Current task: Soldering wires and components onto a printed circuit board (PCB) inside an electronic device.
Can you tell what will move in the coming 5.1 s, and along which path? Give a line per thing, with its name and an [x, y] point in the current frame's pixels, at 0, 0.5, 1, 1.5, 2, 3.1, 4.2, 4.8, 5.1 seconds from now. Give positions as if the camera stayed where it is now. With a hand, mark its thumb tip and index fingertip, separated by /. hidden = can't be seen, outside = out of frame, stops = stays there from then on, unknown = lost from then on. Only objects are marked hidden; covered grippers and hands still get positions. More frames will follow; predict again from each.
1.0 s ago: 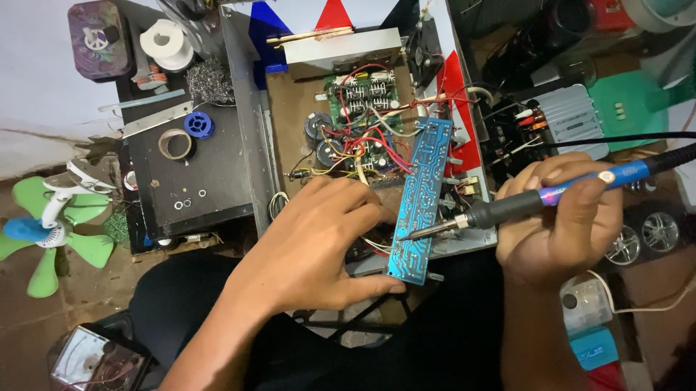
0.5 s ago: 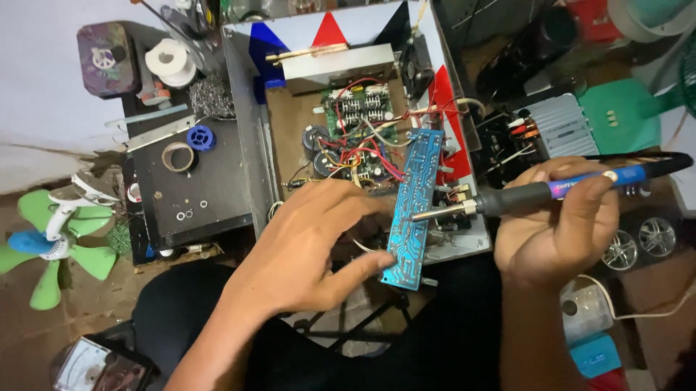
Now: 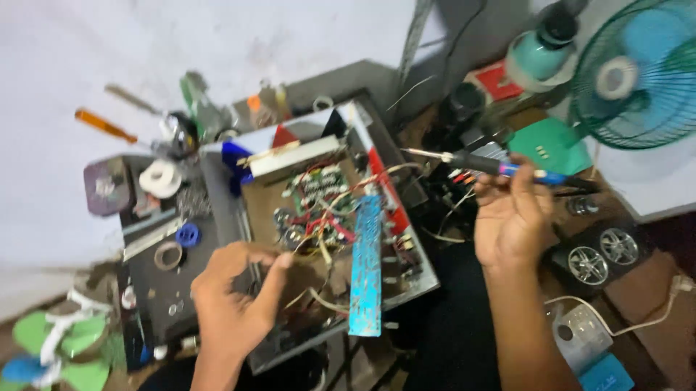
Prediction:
blue and black soldering iron: [495, 167] [467, 122] [433, 117] [486, 131] [545, 124] [408, 127] [404, 132] [397, 140] [393, 131]
left hand: [284, 257]/[278, 269] [246, 237]/[246, 251] [232, 235]/[238, 244] [468, 143]/[448, 143] [517, 98]/[511, 124] [342, 300]/[346, 261] [337, 306]/[353, 251] [260, 264]/[253, 221] [169, 251]/[171, 219]
right hand: [523, 170]/[512, 157] [472, 131]/[449, 118] [441, 127]/[429, 120] [491, 149]/[475, 136] [494, 187]/[469, 184] [413, 132]/[418, 125] [411, 135]/[407, 133] [395, 151]/[398, 147] [386, 143]/[391, 142]

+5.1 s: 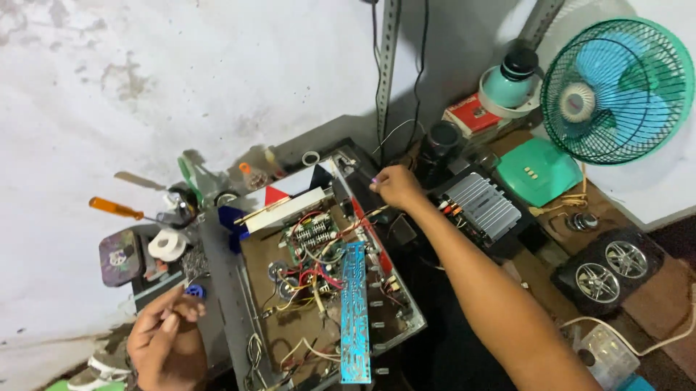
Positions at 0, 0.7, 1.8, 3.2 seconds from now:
black power cord with plug: [421, 60] [421, 60] [421, 60] outside
left hand: [170, 317]/[172, 287] [170, 321]/[178, 295] [249, 119]/[248, 117] outside
right hand: [371, 186]/[376, 185] [366, 186]/[375, 181] outside outside

